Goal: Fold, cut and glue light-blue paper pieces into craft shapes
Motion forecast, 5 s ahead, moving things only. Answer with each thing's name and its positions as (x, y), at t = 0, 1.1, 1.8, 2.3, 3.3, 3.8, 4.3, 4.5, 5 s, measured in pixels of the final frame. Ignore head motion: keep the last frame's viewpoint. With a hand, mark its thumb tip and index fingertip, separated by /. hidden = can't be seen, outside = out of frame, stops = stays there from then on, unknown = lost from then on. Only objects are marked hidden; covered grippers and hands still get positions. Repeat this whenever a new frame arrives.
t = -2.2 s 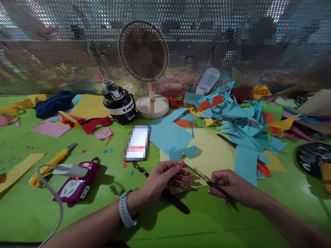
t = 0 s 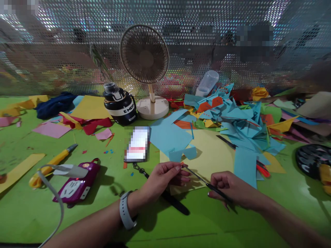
black-handled scissors: (209, 185) (209, 186) (220, 164) (244, 155) (198, 131) stops
left hand: (184, 166)/(187, 167) (183, 166)/(186, 168) (169, 166)/(168, 172) (149, 195)/(149, 198) (181, 205)/(184, 195) (183, 205)/(186, 199) (185, 195)/(175, 199) (190, 197)/(175, 203) (181, 173)/(176, 176)
right hand: (206, 198)/(214, 194) (207, 198)/(214, 193) (215, 171)/(221, 175) (238, 158)/(238, 163) (197, 135)/(203, 138) (202, 129)/(202, 130) (219, 166)/(217, 169) (212, 183)/(208, 183) (221, 163)/(217, 165)

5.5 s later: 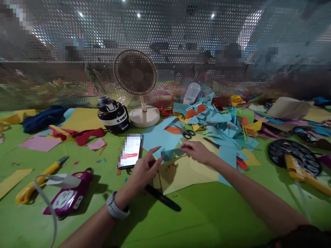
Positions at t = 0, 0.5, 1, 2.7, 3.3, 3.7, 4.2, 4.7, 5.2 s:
light-blue paper sunglasses: (171, 154) (177, 168) (182, 177) (181, 172) (172, 168) stops
yellow hot glue gun: (304, 175) (304, 175) (304, 175) hidden (211, 161) (195, 175) stops
left hand: (163, 158)/(161, 148) (170, 175)/(169, 172) (174, 179)/(165, 184) (177, 195)/(172, 186) (170, 187)/(164, 184) (168, 185)/(164, 184) stops
right hand: (181, 149)/(179, 151) (187, 162)/(187, 164) (205, 167)/(202, 166) unknown

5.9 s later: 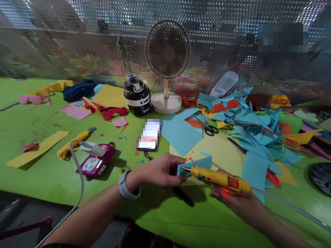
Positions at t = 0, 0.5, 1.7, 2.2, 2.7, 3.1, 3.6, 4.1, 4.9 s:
light-blue paper sunglasses: (194, 164) (194, 164) (193, 164) (196, 177) (194, 173) (195, 173) (194, 171) (192, 160) (187, 148)
yellow hot glue gun: (218, 180) (218, 180) (253, 174) outside outside (322, 180) (318, 181) (323, 185) outside
left hand: (183, 183)/(182, 181) (183, 182)/(181, 180) (183, 180)/(178, 179) (188, 193)/(181, 190) (188, 190)/(179, 186) (189, 188)/(181, 187) (188, 186)/(179, 185) (187, 177)/(179, 174) (185, 164)/(179, 161)
right hand: (209, 192)/(212, 189) (207, 191)/(212, 191) (241, 176)/(248, 178) outside outside (323, 188)/outside (326, 188)/outside unknown

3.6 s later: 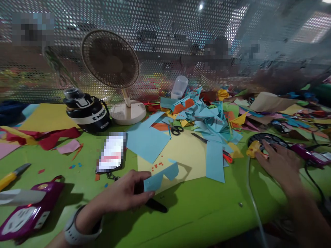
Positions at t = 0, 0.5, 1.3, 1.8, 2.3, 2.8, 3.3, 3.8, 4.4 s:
light-blue paper sunglasses: (161, 176) (155, 166) (148, 156) (150, 155) (145, 149) (146, 152) (152, 156) (163, 165) (163, 162)
yellow hot glue gun: (253, 149) (254, 151) (256, 157) stops
left hand: (156, 194)/(148, 196) (151, 185)/(144, 185) (146, 173)/(143, 171) (147, 172)/(145, 169) (144, 161)/(139, 159) (146, 164)/(140, 165) (152, 167)/(148, 168) (169, 174)/(168, 172) (167, 172)/(165, 171)

